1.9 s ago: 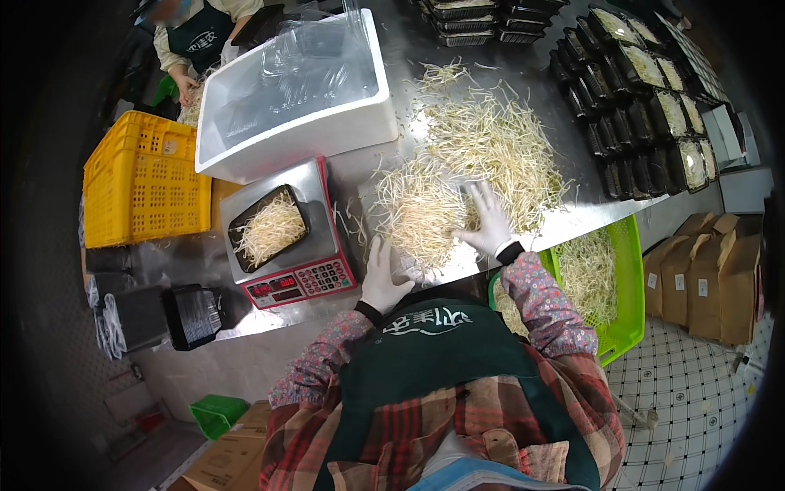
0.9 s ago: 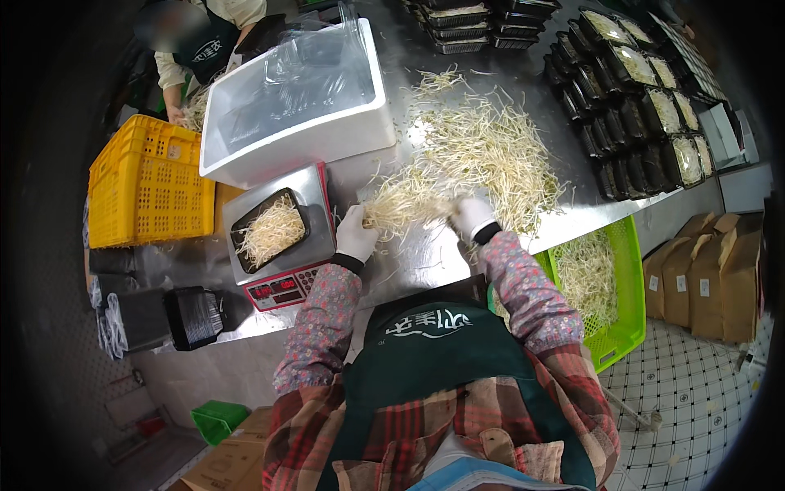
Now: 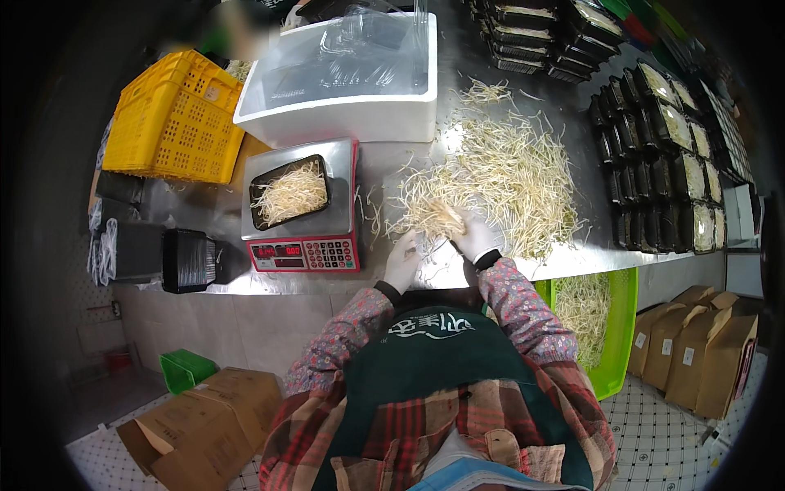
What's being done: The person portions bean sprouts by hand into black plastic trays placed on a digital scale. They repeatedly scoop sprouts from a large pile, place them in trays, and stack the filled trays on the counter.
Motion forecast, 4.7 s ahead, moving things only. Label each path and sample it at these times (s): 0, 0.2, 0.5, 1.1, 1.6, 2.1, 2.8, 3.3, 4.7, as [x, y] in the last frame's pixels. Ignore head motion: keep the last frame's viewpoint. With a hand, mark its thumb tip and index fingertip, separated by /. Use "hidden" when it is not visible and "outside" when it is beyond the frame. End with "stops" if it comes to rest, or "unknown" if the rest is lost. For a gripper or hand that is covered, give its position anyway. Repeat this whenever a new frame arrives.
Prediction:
handful of bean sprouts: [434, 218] [463, 210] [447, 208] [341, 162] [297, 191] [299, 189] hidden hidden hidden
left hand: [416, 253]/[410, 230] [408, 267]/[409, 250] [402, 283]/[404, 266] [252, 221]/[246, 205] [295, 199]/[281, 175] [306, 203]/[297, 169] [424, 273]/[441, 226] [471, 190]/[479, 175] [420, 243]/[424, 207]
right hand: [448, 235]/[456, 210] [469, 213]/[468, 201] [462, 219]/[467, 202] [347, 181]/[341, 152] [302, 210]/[290, 169] [287, 198]/[302, 165] [448, 258]/[470, 225] [526, 214]/[533, 199] [475, 214]/[470, 188]

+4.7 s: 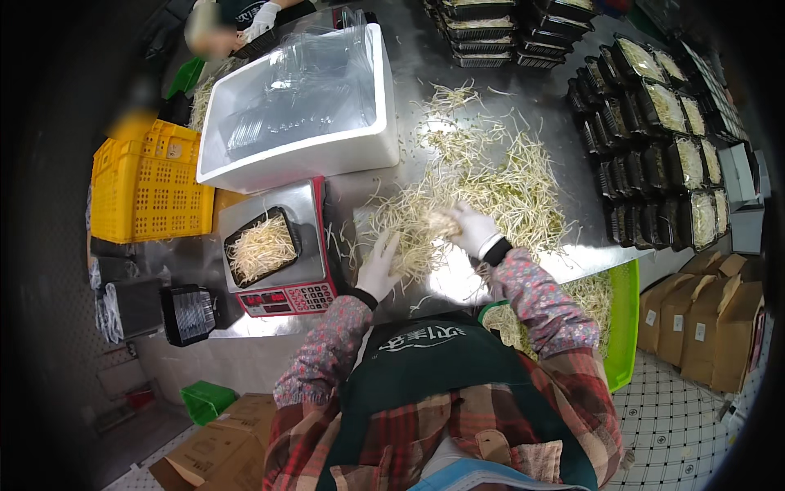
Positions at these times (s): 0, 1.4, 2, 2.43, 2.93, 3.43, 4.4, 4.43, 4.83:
handful of bean sprouts: [423, 231] [422, 232] [425, 235] [421, 233] [421, 249] [423, 247] [422, 247] [421, 247] [432, 233]
left hand: [402, 270]/[399, 234] [416, 254]/[414, 237] [407, 261]/[406, 217] [386, 255]/[383, 242] [410, 284]/[406, 257] [403, 263]/[400, 244] [388, 286]/[385, 271] [389, 289]/[386, 274] [393, 313]/[392, 299]
right hand: [454, 233]/[445, 206] [434, 228]/[432, 208] [444, 257]/[448, 213] [479, 235]/[481, 216] [438, 252]/[439, 222] [446, 254]/[445, 240] [441, 259]/[446, 221] [439, 260]/[443, 223] [441, 245]/[444, 224]

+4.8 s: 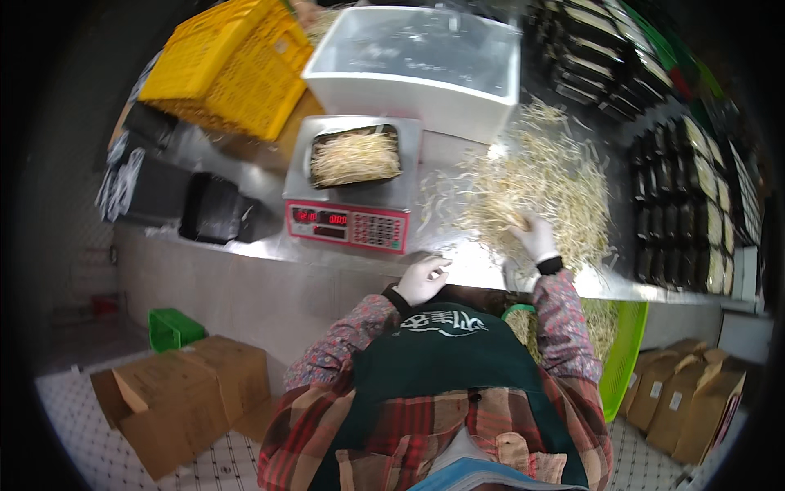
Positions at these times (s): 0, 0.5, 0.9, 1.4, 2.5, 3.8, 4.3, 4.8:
handful of bean sprouts: [503, 216] [459, 150] [356, 152] [356, 165] hidden hidden hidden hidden
left hand: [446, 276]/[450, 262] [341, 229]/[343, 210] [306, 161]/[301, 143] [352, 167]/[348, 142] [318, 152]/[315, 131] [323, 161]/[306, 123] [307, 196]/[276, 158] [364, 188]/[351, 146]
right hand: [509, 228]/[515, 213] [467, 168]/[465, 145] [380, 161]/[370, 125] [352, 183]/[356, 145] [353, 152]/[356, 137] [390, 211]/[392, 201] [426, 168]/[434, 155] [350, 167]/[360, 146]

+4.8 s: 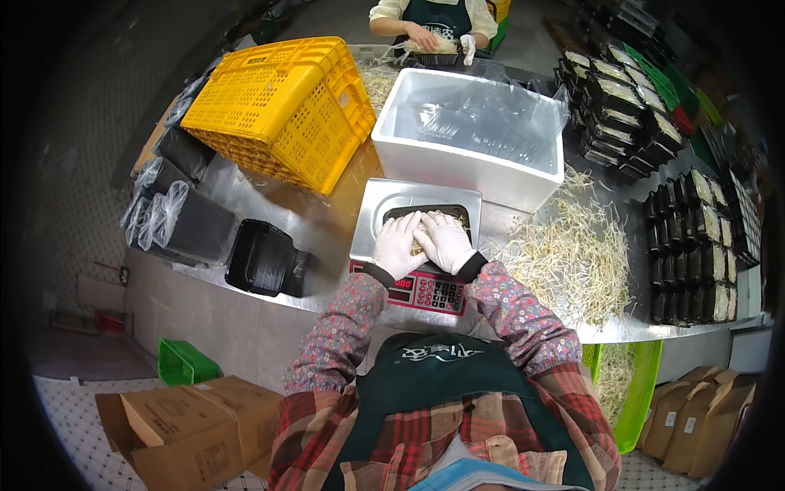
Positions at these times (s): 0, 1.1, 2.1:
black plastic tray of bean sprouts: [427, 233] [386, 241] [439, 215]
left hand: [429, 255]/[417, 214] [394, 264]/[384, 224] [445, 234]/[440, 200]
right hand: [417, 235]/[424, 214] [413, 206]/[410, 194] [439, 216]/[446, 197]

